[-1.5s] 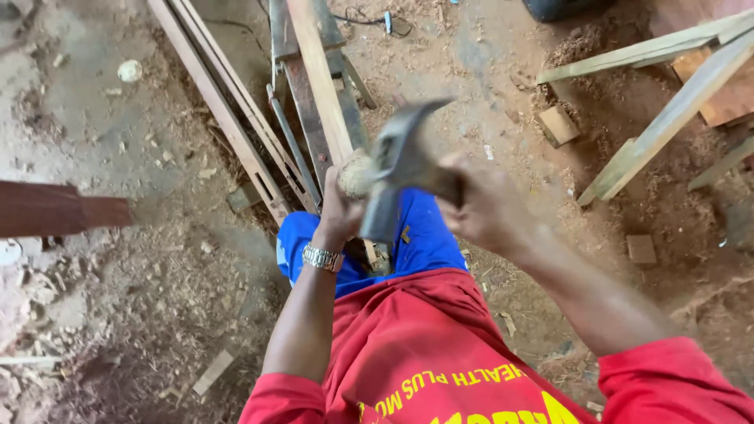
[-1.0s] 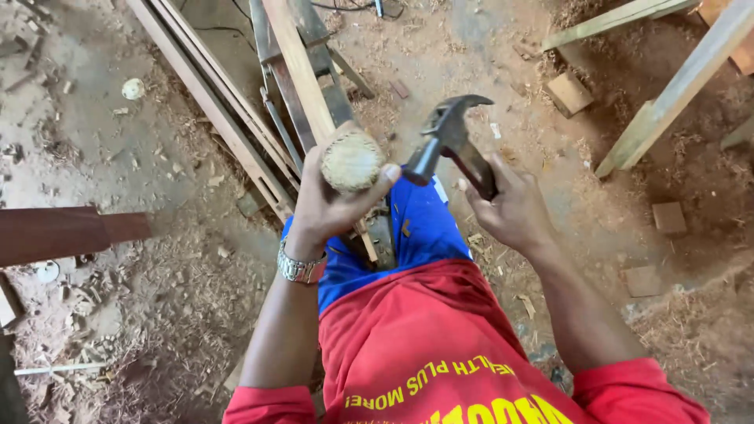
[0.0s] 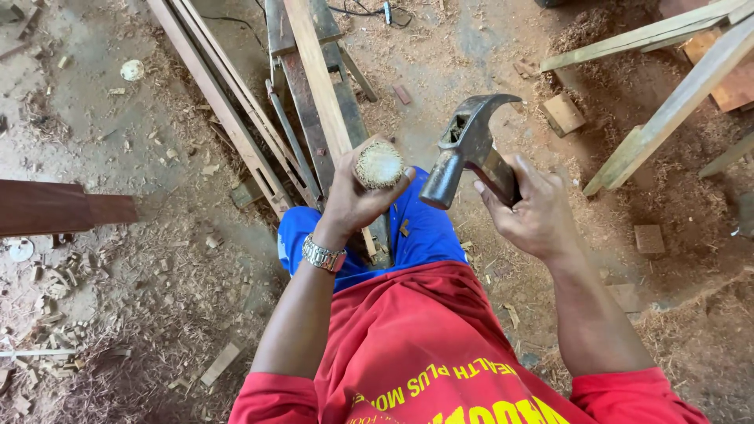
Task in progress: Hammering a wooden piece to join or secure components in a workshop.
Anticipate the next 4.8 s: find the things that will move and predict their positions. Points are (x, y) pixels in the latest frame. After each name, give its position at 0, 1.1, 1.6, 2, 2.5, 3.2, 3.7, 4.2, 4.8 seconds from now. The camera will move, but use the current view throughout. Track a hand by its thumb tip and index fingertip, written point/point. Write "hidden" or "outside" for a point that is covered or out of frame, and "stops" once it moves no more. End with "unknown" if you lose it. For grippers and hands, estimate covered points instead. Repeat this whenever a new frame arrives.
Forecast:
claw hammer with dark handle: (483, 158) (444, 184) (427, 194) (417, 200) (428, 178) (434, 171) (420, 196) (414, 200) (417, 187)
chisel with round wooden handle: (378, 167) (369, 180) (350, 188) (346, 187) (340, 184) (342, 183) hidden hidden hidden
left hand: (415, 175)/(397, 158) (391, 168)/(406, 157) (361, 161)/(385, 185) (387, 195)/(381, 180) (374, 176)/(372, 169) (365, 163)/(379, 175) (391, 201)/(386, 185) (387, 207)/(378, 190) (385, 205)/(374, 176)
right hand: (478, 187)/(489, 163) (470, 196)/(463, 171) (450, 208)/(450, 173) (447, 211)/(442, 177) (448, 198)/(446, 171) (448, 202)/(450, 171) (450, 206)/(450, 182) (450, 214)/(445, 186) (450, 204)/(447, 173)

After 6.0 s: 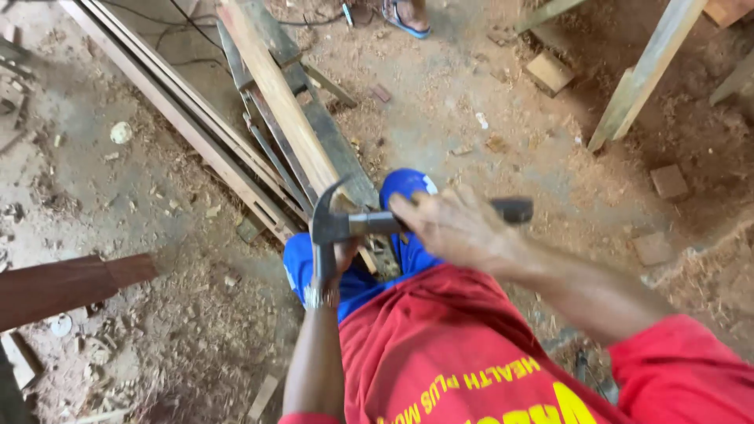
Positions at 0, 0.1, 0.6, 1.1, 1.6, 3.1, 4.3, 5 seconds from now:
claw hammer with dark handle: (379, 223) (373, 229) (435, 155) (425, 169) (416, 173) (400, 181) (389, 201) (384, 213)
left hand: (366, 226)/(350, 202) (366, 219)/(351, 193) (383, 205)/(367, 188) (370, 201)/(357, 187) (367, 204)/(347, 175) (384, 205)/(372, 181) (369, 209)/(354, 189) (354, 226)/(341, 196)
right hand: (414, 219)/(401, 206) (415, 226)/(398, 206) (442, 190)/(447, 164) (445, 201)/(437, 164) (436, 202)/(432, 172) (436, 207)/(427, 169) (426, 210)/(416, 184) (419, 209)/(403, 192)

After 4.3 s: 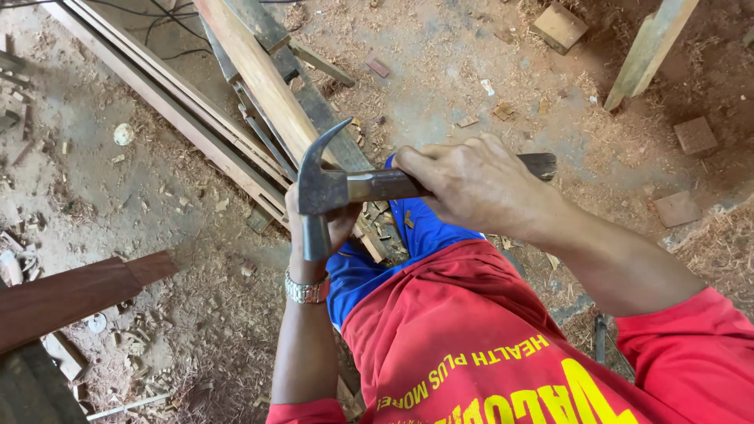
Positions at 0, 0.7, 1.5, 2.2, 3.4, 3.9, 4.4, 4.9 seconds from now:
claw hammer with dark handle: (379, 185) (374, 198) (385, 172) (373, 193) (369, 206) (353, 219) (343, 206) (360, 199)
chisel with round wooden handle: hidden (320, 186) (323, 181) (325, 177) (317, 196) (305, 203) (301, 188) (306, 187)
left hand: (362, 193)/(345, 173) (347, 213)/(333, 181) (379, 199)/(360, 170) (342, 199)/(334, 176) (345, 203)/(320, 180) (346, 204)/(332, 203) (337, 212)/(327, 200) (302, 187)/(308, 176)
right hand: (420, 191)/(406, 164) (412, 192)/(393, 174) (432, 193)/(410, 149) (421, 201)/(397, 167) (407, 196)/(386, 176) (400, 207)/(379, 187) (396, 201)/(371, 177) (397, 191)/(380, 173)

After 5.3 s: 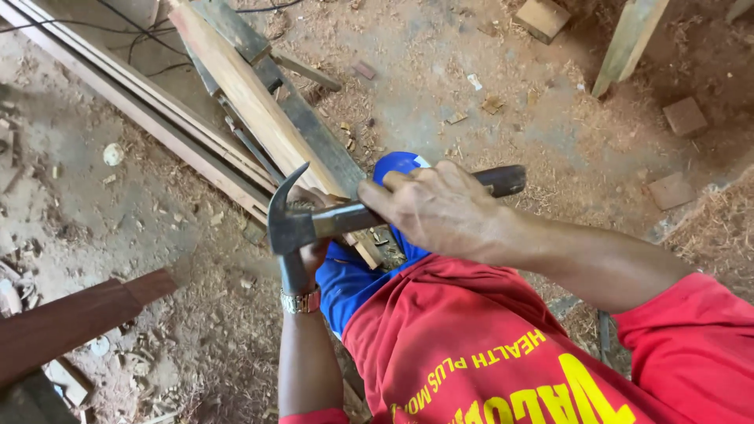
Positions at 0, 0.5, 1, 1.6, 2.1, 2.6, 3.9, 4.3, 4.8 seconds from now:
claw hammer with dark handle: (351, 218) (334, 219) (348, 229) (383, 158) (360, 214) (363, 229) (344, 222) (356, 219) (354, 215)
chisel with round wooden handle: (300, 207) hidden hidden (291, 221) (297, 209) (304, 222) (298, 212) (302, 214) (306, 216)
left hand: (336, 215)/(322, 190) (330, 218)/(313, 189) (330, 222)/(325, 206) (343, 208)/(329, 190) (325, 208)/(319, 199) (339, 224)/(319, 201) (329, 243)/(319, 215) (253, 218)/(283, 201) (305, 235)/(322, 218)
right hand: (390, 205)/(374, 189) (386, 223)/(361, 199) (386, 219)/(366, 204) (419, 182)/(405, 141) (410, 207)/(379, 187) (400, 212)/(379, 195) (391, 218)/(365, 196) (391, 219)/(374, 196) (402, 222)/(380, 199)

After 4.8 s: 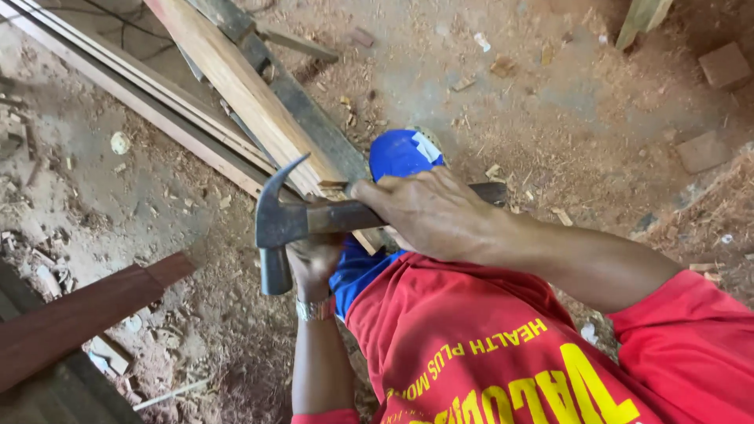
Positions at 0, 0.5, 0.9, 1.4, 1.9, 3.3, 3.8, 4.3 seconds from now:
claw hammer with dark handle: (339, 217) (334, 234) (342, 233) (334, 248) (349, 242) (354, 237) (351, 237) (346, 243)
chisel with round wooden handle: (295, 216) (299, 218) (300, 226) (296, 234) (308, 239) (308, 229) (307, 225) (304, 234)
left hand: (301, 230)/(318, 211) (334, 242)/(321, 217) (332, 226)/(318, 202) (302, 259)/(311, 214) (312, 244)/(318, 219) (343, 223)/(328, 217) (332, 251)/(325, 222) (336, 236)/(324, 220)
right hand: (390, 220)/(366, 198) (400, 231)/(359, 200) (390, 218)/(366, 199) (383, 231)/(355, 211) (390, 229)/(372, 212) stops

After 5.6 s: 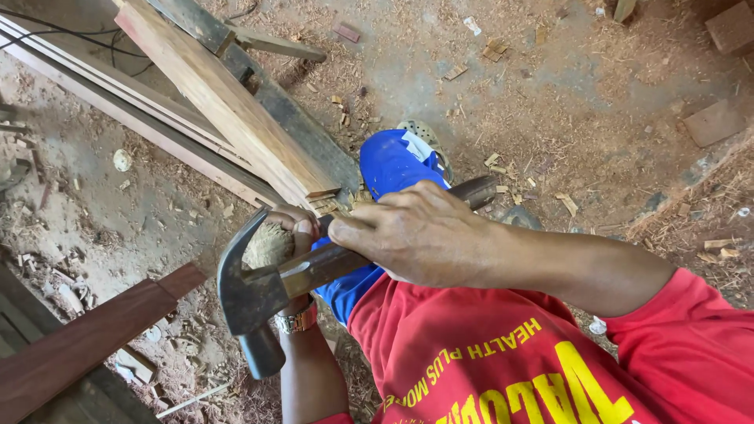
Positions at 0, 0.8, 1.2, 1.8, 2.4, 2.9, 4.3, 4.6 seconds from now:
claw hammer with dark handle: (320, 266) (328, 245) (322, 256) (332, 240) (332, 235) (330, 255) (345, 249) (349, 247)
chisel with round wooden handle: (271, 245) (278, 238) (274, 248) (284, 232) (290, 227) (274, 249) (300, 242) (303, 245)
left hand: (309, 220)/(294, 223) (309, 232)/(294, 222) (306, 238)/(295, 222) (304, 240)/(295, 223) (314, 241)/(300, 219) (303, 252)/(289, 252) (325, 241)/(312, 226) (324, 240)/(315, 229)
right hand: (362, 243)/(336, 225) (368, 231)/(344, 213) (361, 231)/(339, 213) (371, 229)/(352, 212) (368, 224)/(352, 209) (374, 236)/(345, 215) (380, 233)/(357, 218) (382, 232)/(362, 219)

